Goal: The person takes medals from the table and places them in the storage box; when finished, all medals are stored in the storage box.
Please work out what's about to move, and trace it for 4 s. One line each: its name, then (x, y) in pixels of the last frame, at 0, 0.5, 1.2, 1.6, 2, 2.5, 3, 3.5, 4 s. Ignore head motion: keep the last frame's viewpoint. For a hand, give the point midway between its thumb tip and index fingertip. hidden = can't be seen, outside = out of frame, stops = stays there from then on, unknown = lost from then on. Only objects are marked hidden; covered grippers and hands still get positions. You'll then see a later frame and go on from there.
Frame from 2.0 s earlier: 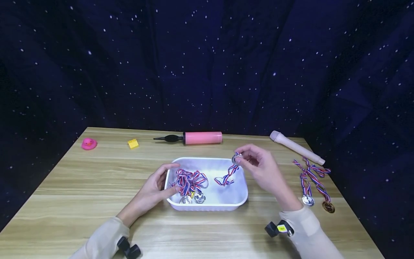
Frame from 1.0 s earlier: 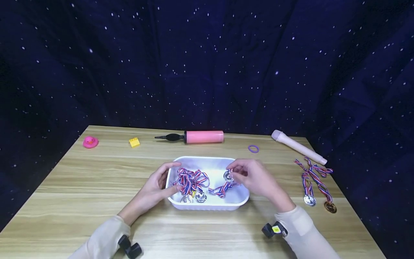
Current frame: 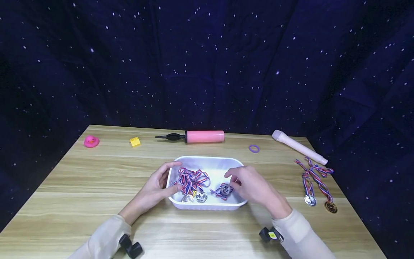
right hand: (224, 179) (237, 160) (282, 147) (300, 160) (307, 176) (302, 188) (300, 197) stops

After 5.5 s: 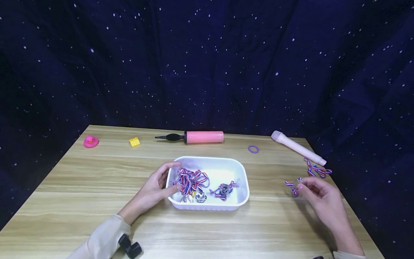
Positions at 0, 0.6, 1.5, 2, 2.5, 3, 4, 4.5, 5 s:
silver medal with striped ribbon: (300, 182) (305, 151) (256, 136) (237, 155) (233, 163) (231, 169) (228, 189) (230, 200) (230, 200)
right hand: (293, 184) (300, 150) (252, 138) (233, 155) (229, 162) (228, 168) (228, 180) (230, 177) (235, 168)

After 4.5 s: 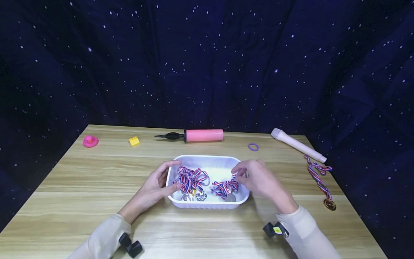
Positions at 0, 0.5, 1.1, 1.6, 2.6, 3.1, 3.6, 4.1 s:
bronze medal with striped ribbon: (330, 205) (330, 205) (330, 205) (330, 205) (331, 202) (325, 203) (320, 199) (313, 191)
right hand: (230, 175) (235, 166) (283, 157) (312, 173) (317, 197) (313, 198) (308, 195) (304, 190)

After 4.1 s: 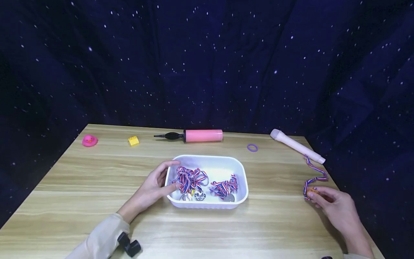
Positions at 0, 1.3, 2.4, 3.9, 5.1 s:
bronze medal with striped ribbon: (312, 191) (307, 152) (276, 97) (246, 131) (232, 180)
right hand: (303, 191) (301, 149) (269, 97) (240, 127) (227, 176)

